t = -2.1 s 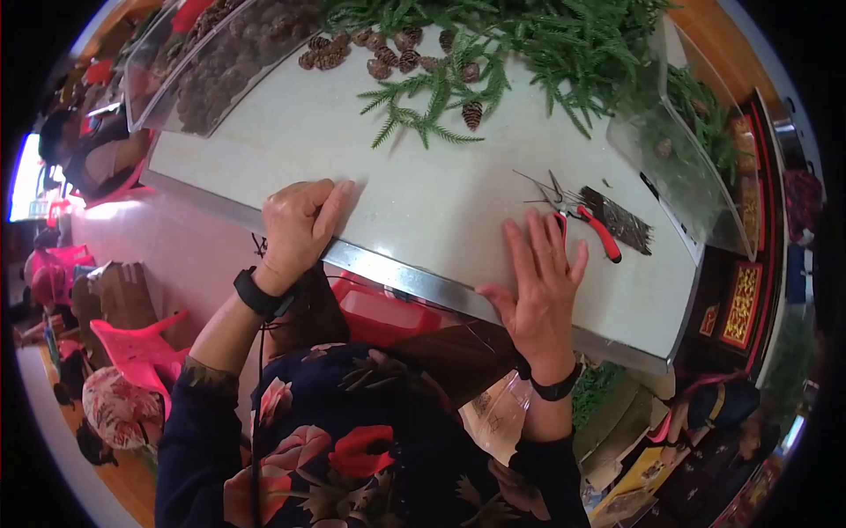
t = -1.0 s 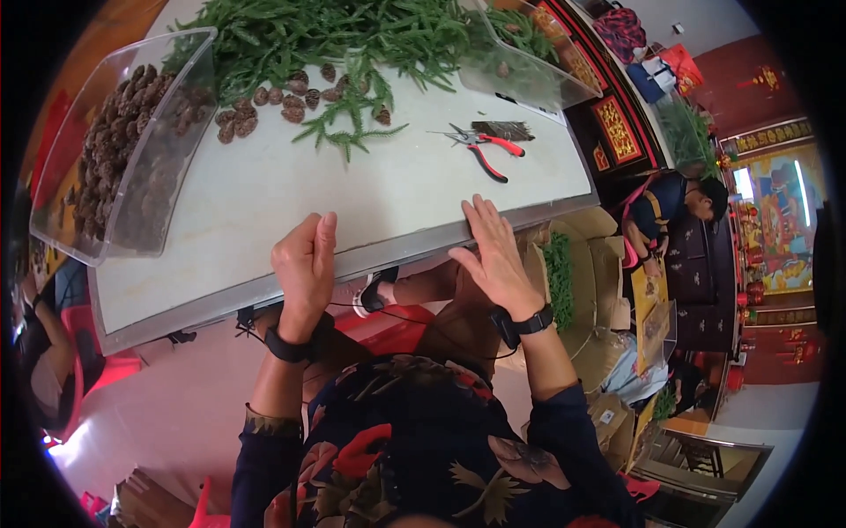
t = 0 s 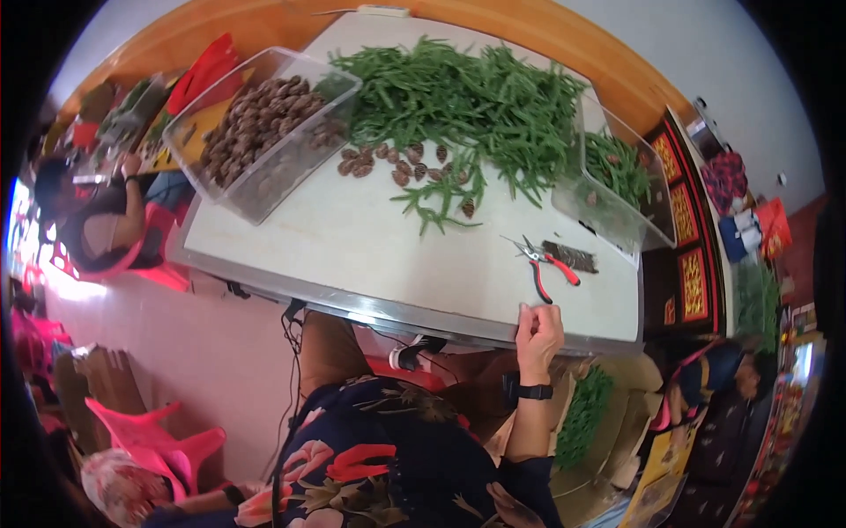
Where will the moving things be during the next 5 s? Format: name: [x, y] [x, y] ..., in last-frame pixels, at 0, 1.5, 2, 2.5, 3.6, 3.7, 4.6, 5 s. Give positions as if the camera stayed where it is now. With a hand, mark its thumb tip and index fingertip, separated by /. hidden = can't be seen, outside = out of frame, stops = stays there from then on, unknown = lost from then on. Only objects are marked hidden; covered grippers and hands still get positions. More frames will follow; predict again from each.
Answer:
left hand: [347, 507]/[347, 505] [263, 428]/[281, 409] [273, 386]/[275, 366] [293, 409]/[288, 390] [367, 329]/[375, 307] [392, 290]/[401, 267] [456, 197]/[446, 188] [485, 224]/[485, 214]
right hand: [527, 307]/[532, 319] [539, 295]/[547, 313] [538, 294]/[547, 312] [541, 293]/[549, 310] [534, 300]/[538, 321] [527, 301]/[533, 321] [521, 303]/[526, 318] [522, 301]/[526, 317]

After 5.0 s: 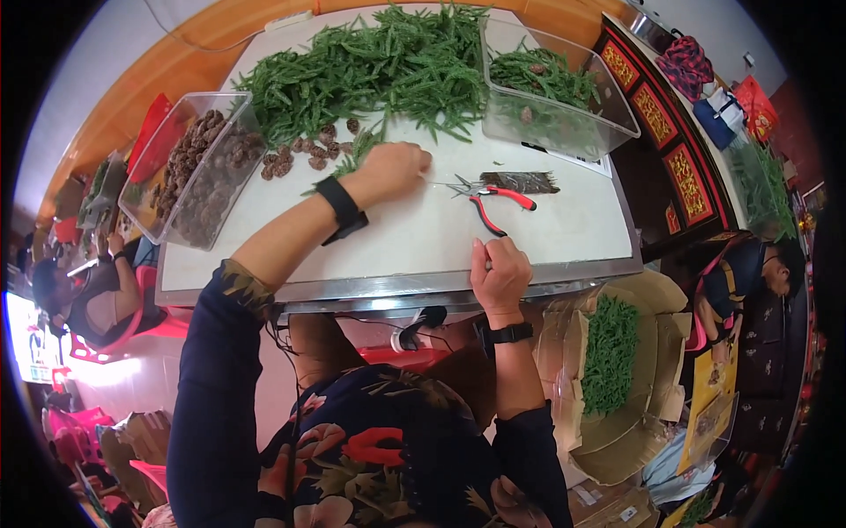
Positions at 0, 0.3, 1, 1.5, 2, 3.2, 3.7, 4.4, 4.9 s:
small brown pine cone: [380, 174] [380, 174] [380, 174] [380, 174] [380, 174] [400, 198] [385, 224] [382, 247] [368, 250]
short thin wire: [442, 183] [448, 184] [445, 164] [444, 229] [456, 213] [454, 215] [449, 220] [393, 260] [376, 259]
left hand: [416, 177]/[415, 168] [433, 182]/[429, 177] [419, 178]/[422, 172] [426, 233]/[434, 227] [372, 184]/[377, 169] [398, 208]/[393, 189] [392, 237]/[385, 214] [388, 261]/[379, 233] [377, 265]/[363, 241]
right hand: [477, 243]/[488, 259] [475, 243]/[486, 259] [476, 242]/[487, 258] [457, 232]/[456, 224] [466, 231]/[463, 219] [463, 228]/[463, 222] [462, 235]/[462, 227] [411, 263]/[413, 259] [394, 265]/[399, 259]

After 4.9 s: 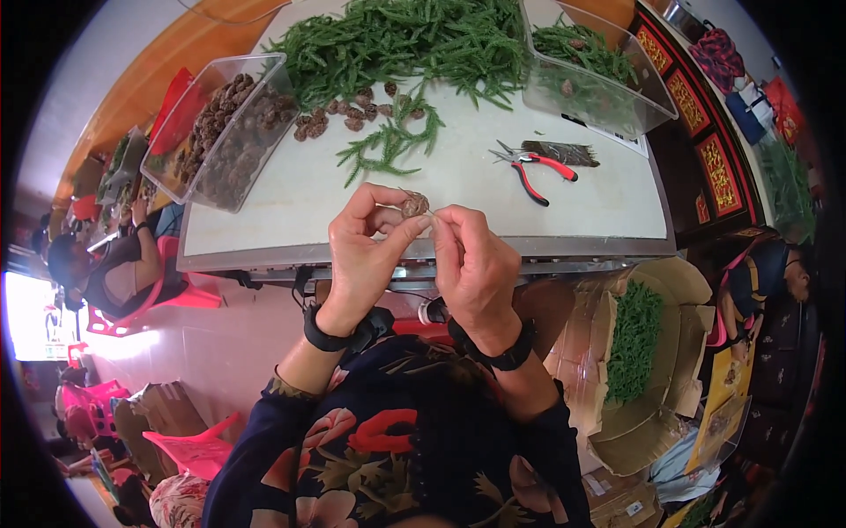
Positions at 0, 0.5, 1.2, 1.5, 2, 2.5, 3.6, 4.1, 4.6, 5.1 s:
small brown pine cone: [415, 205] [412, 212] [402, 223] [400, 227] [409, 227] [413, 229] [411, 224] [414, 235] [412, 253] [410, 273]
short thin wire: [427, 211] [412, 205] [411, 229] [399, 224] [406, 222] [412, 227] [411, 224] [415, 231] [422, 248] [422, 262]
left hand: [419, 225]/[407, 199] [412, 224]/[413, 196] [381, 209]/[400, 206] [379, 209]/[398, 209] [388, 214]/[405, 212] [392, 212]/[409, 214] [392, 209]/[407, 210] [396, 219]/[409, 220] [397, 231]/[410, 239] [398, 250]/[410, 260]
right hand: [439, 223]/[446, 217] [431, 222]/[436, 218] [425, 241]/[423, 233] [421, 249]/[421, 242] [428, 256]/[425, 244] [435, 249]/[432, 242] [436, 240]/[434, 237] [450, 234]/[445, 229] [448, 248]/[443, 243] [448, 264]/[441, 256]

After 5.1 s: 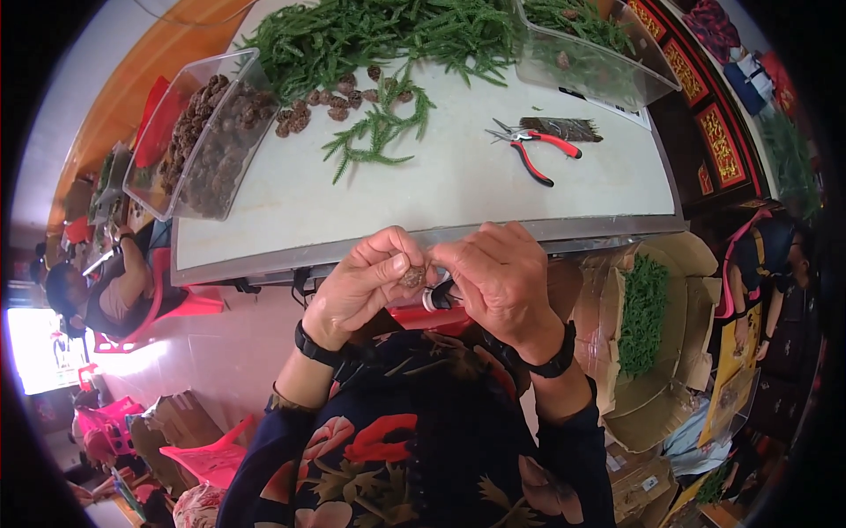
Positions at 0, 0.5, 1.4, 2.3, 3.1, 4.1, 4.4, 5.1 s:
small brown pine cone: [411, 275] [416, 261] [414, 256] [410, 241] [417, 256] [419, 256] [423, 254] [430, 243]
short thin wire: [423, 260] [410, 239] [414, 229] [419, 219] [429, 240] [430, 240] [435, 238] [445, 239]
left hand: [396, 249]/[410, 258] [411, 255]/[412, 247] [407, 246]/[402, 224] [410, 230]/[419, 247] [419, 242]/[421, 262] [422, 247]/[437, 257] [425, 252]/[445, 259] [441, 248]/[449, 251]
right hand: [451, 260]/[443, 252] [424, 239]/[423, 232] [421, 243]/[418, 234] [436, 234]/[438, 233] [452, 245]/[443, 236] [455, 247]/[448, 239] [459, 245]/[448, 240] [461, 242]/[459, 234]

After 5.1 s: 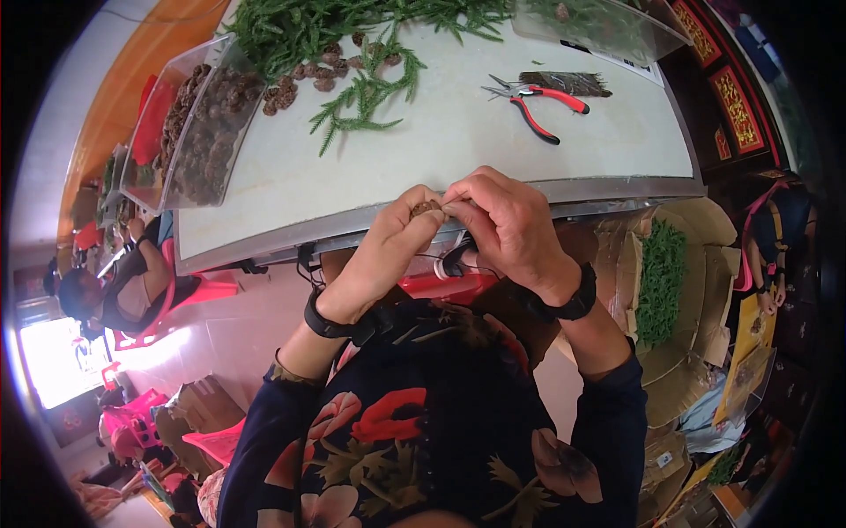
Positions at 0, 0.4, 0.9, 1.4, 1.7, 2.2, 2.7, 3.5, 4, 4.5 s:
small brown pine cone: [426, 210] [439, 210] [433, 216] [437, 221] [423, 209] [428, 214] [454, 180] [458, 177] [434, 199] [392, 196]
green artificial pine sprig: [352, 112] [352, 112] [352, 112] [352, 112] [352, 112] [352, 112] [368, 105] [360, 109] [362, 165] [374, 190]
short thin wire: [442, 205] [449, 199] [455, 213] [453, 208] [438, 183] [440, 181] [459, 150] [465, 149] [447, 165] [388, 161]
left hand: [438, 215]/[447, 217] [447, 211]/[434, 202] [438, 227]/[449, 226] [444, 228]/[440, 223] [434, 213]/[436, 214] [439, 225]/[425, 200] [352, 129]/[345, 109] [325, 103]/[318, 97] [334, 152]/[325, 137] [358, 171]/[357, 154]
right hand: [459, 207]/[455, 198] [454, 215]/[454, 196] [474, 214]/[458, 187] [460, 209]/[460, 198] [458, 196]/[453, 197] [441, 186]/[435, 193] [459, 156]/[457, 164] [465, 155]/[463, 166] [443, 170]/[439, 176] [397, 174]/[398, 173]

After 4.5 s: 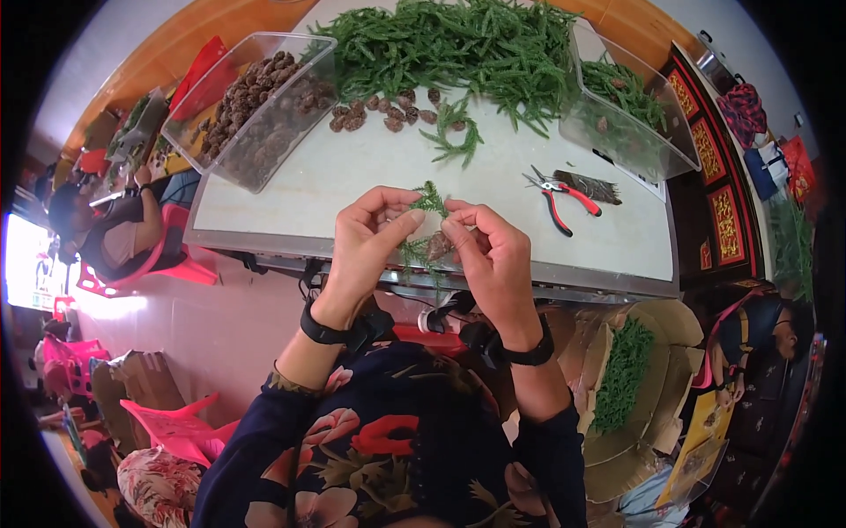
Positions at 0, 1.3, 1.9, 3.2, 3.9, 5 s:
small brown pine cone: [440, 244] [454, 256] [459, 254] [455, 264] [463, 272] [433, 264]
green artificial pine sprig: [426, 234] [439, 256] [442, 262] [455, 280] [452, 292] [441, 282]
short thin wire: [446, 214] [448, 228] [438, 219] [456, 224] [465, 238] hidden
left hand: [417, 214]/[417, 199] [433, 230]/[443, 224] [435, 231]/[442, 230] [456, 246]/[456, 240] [462, 254]/[466, 257] [438, 239]/[435, 243]
right hand: [450, 227]/[450, 227] [453, 259]/[466, 245] [457, 263]/[472, 238] [485, 253]/[501, 220] [479, 242]/[479, 236] [555, 224]/[567, 198]

